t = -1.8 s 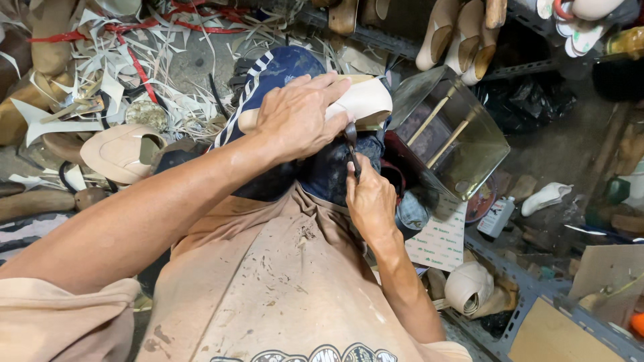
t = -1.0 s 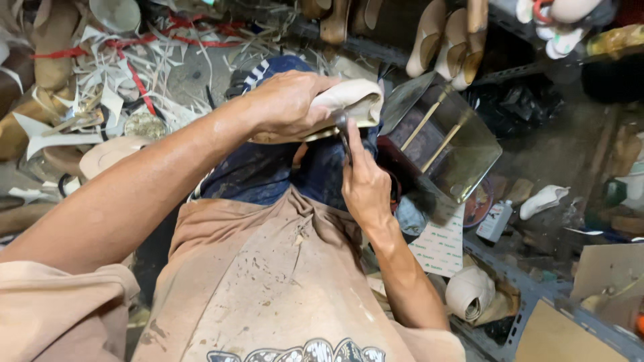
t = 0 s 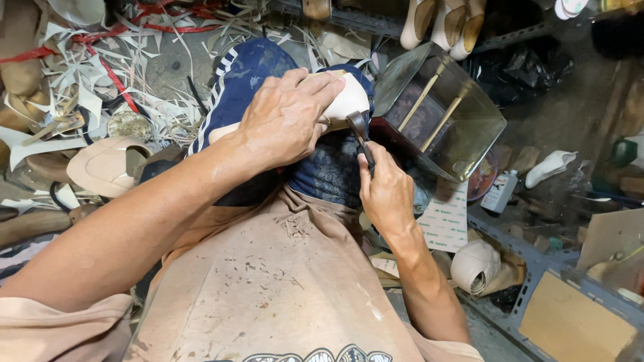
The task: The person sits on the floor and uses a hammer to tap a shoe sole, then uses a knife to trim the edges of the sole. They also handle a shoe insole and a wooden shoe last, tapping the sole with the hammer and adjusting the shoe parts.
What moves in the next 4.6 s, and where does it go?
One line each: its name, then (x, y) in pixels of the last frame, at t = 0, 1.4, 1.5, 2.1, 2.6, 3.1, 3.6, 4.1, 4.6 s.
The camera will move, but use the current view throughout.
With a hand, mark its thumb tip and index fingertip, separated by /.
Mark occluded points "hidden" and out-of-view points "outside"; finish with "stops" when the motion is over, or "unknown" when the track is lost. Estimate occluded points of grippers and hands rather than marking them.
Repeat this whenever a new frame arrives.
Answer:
cream shoe upper on a wooden last: (302, 111) (305, 113) (305, 111) (299, 109) (294, 112) (288, 119) (284, 118) (289, 119) (293, 117)
dark metal lasting pincers: (364, 144) (358, 123) (356, 120) (334, 134) (385, 186) (353, 192) (329, 158) (334, 151) (338, 153)
left hand: (320, 131)/(342, 83) (339, 100)/(349, 77) (337, 100)/(347, 74) (319, 120)/(353, 66) (289, 127)/(297, 88) (281, 146)/(287, 93) (281, 141)/(284, 109) (275, 130)/(283, 101) (291, 132)/(294, 99)
right hand: (364, 158)/(366, 147) (355, 150)/(373, 119) (359, 145)/(377, 114) (339, 153)/(348, 119) (411, 183)/(389, 158) (337, 201)/(324, 187) (328, 176)/(327, 165) (333, 154)/(335, 145) (336, 165)/(339, 161)

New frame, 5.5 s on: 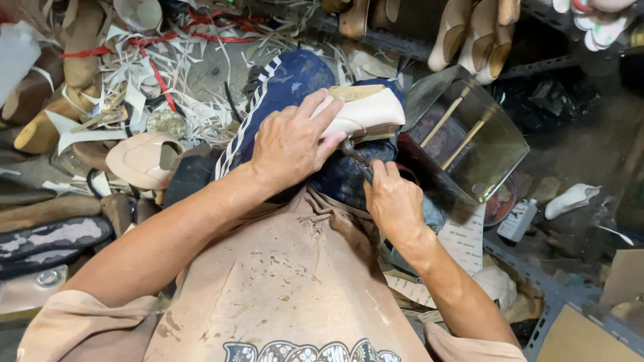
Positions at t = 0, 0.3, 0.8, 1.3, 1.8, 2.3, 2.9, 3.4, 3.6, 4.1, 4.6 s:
cream shoe upper on a wooden last: (337, 118) (340, 121) (345, 113) (347, 109) (339, 130) (340, 129) (343, 132) (342, 129) (340, 129) (346, 127) (346, 129)
dark metal lasting pincers: (361, 164) (364, 173) (375, 152) (377, 167) (350, 225) stops
wooden-handled cobbler's hammer: (509, 11) (509, 11) (509, 11) (509, 11) outside (462, 56) (381, 99) (385, 145) (375, 152) (362, 186) (351, 211)
left hand: (342, 137)/(343, 102) (341, 136)/(344, 102) (342, 127)/(349, 96) (353, 126)/(356, 89) (329, 117)/(320, 97) (333, 130)/(319, 100) (336, 137)/(322, 105) (340, 148)/(326, 100) (339, 156)/(327, 101) (344, 179)/(326, 107) (338, 181)/(325, 108)
right hand: (367, 178)/(372, 168) (361, 181)/(371, 181) (382, 165)/(381, 156) (366, 169)/(372, 187) outside (448, 74)/(422, 89) (379, 105)/(380, 97) (380, 152)/(380, 143) (377, 159)/(373, 150) (361, 177)/(367, 171) (348, 198)/(358, 193)

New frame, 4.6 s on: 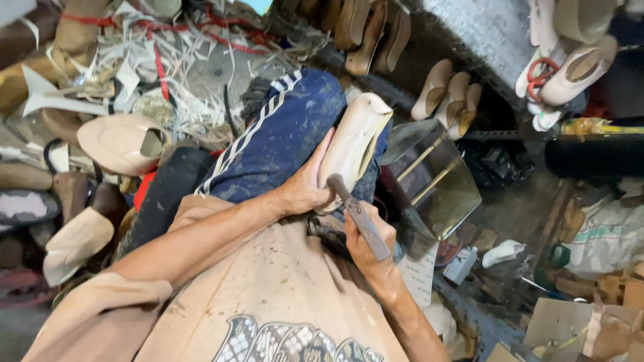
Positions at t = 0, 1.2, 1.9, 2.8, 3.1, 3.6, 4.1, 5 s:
cream shoe upper on a wooden last: (352, 151) (331, 140) (343, 154) (337, 154) (335, 156) (340, 165) (399, 153) (362, 154)
wooden-handled cobbler's hammer: (362, 218) (373, 174) (479, 189) (468, 178) (445, 145) (546, 79) (519, 20) (506, 44)
left hand: (337, 196)/(336, 128) (325, 167)/(333, 133) (319, 182)/(333, 152) (317, 158)/(317, 137) (316, 164)/(318, 139) (327, 199)/(320, 154) (399, 181)/(420, 127) (362, 179)/(363, 120)
right hand: (345, 212)/(353, 209) (355, 178)/(359, 170) (447, 194)/(440, 193) (419, 188)/(415, 186) (390, 157)/(392, 158) (504, 86)/(511, 65) (474, 48)/(487, 28) (351, 194)/(384, 164)

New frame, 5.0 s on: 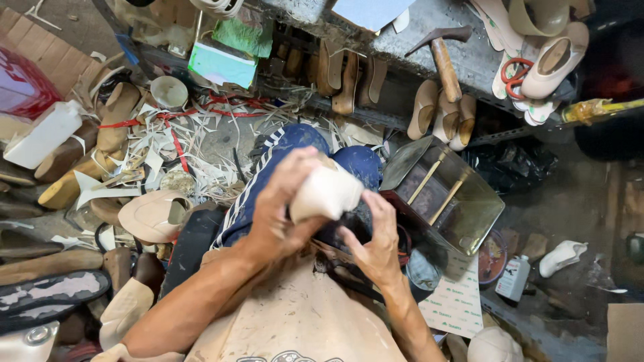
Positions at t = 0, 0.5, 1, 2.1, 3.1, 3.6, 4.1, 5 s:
cream shoe upper on a wooden last: (324, 193) (320, 165) (331, 170) (322, 165) (332, 149) (334, 162) (342, 162) (340, 153)
dark metal lasting pincers: (347, 274) (347, 274) (376, 286) (348, 250) (337, 210) (344, 221) (344, 214) (348, 194)
left hand: (332, 214)/(316, 164) (311, 174)/(313, 168) (337, 170)/(339, 170) (310, 182)/(314, 153) (314, 166)/(324, 141) (318, 177)/(328, 161) (320, 181)/(337, 162) (325, 163)/(335, 139)
right hand: (342, 228)/(365, 194) (361, 235)/(367, 227) (399, 284)/(353, 279) (335, 266)/(334, 237) (339, 225)/(329, 216) (340, 229)/(332, 223) (339, 224)/(335, 209) (345, 204)/(341, 203)

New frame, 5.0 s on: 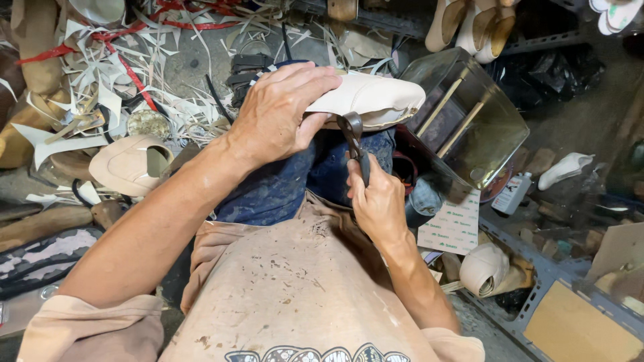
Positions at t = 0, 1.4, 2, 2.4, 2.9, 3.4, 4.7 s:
cream shoe upper on a wooden last: (347, 101) (352, 114) (356, 125) (356, 127) (355, 125) (357, 129) (344, 126)
dark metal lasting pincers: (357, 149) (384, 173) (345, 180) (388, 179) (382, 175) (379, 168) (394, 174)
left hand: (327, 115)/(339, 80) (342, 132)/(326, 109) (311, 162)/(331, 123) (341, 148)/(361, 107) (343, 147)/(359, 111) (353, 148)/(364, 105) (350, 144)/(370, 104)
right hand: (354, 165)/(348, 162) (370, 194)/(398, 163) (341, 189)/(347, 155) (385, 185)/(398, 159) (380, 186)/(389, 170) (384, 187)/(391, 175) (397, 184)/(399, 190)

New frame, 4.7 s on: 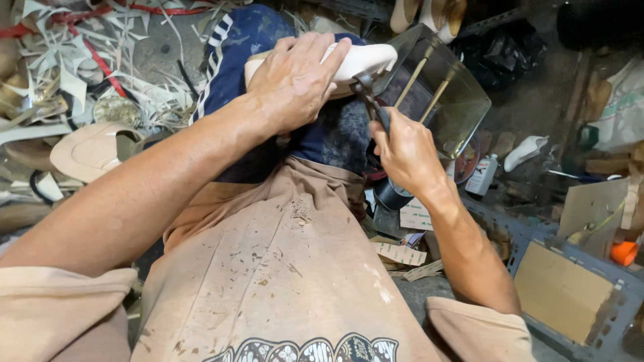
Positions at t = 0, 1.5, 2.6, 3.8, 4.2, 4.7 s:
cream shoe upper on a wooden last: (324, 68) (320, 74) (327, 80) (308, 78) (308, 80) (310, 84)
dark metal lasting pincers: (374, 108) (360, 134) (338, 205) (331, 192) stops
wooden-handled cobbler's hammer: hidden hidden outside (392, 80) (424, 77) (371, 110)
left hand: (330, 88)/(347, 42) (340, 82)/(346, 50) (355, 96)/(344, 73) (331, 84)/(353, 56) (327, 85)/(348, 57) (337, 51)/(344, 63)
right hand: (378, 125)/(380, 132) (369, 149)/(369, 130) (352, 215)/(343, 195) (373, 84)/(374, 86) (399, 78)/(382, 106) (346, 113)/(354, 109)

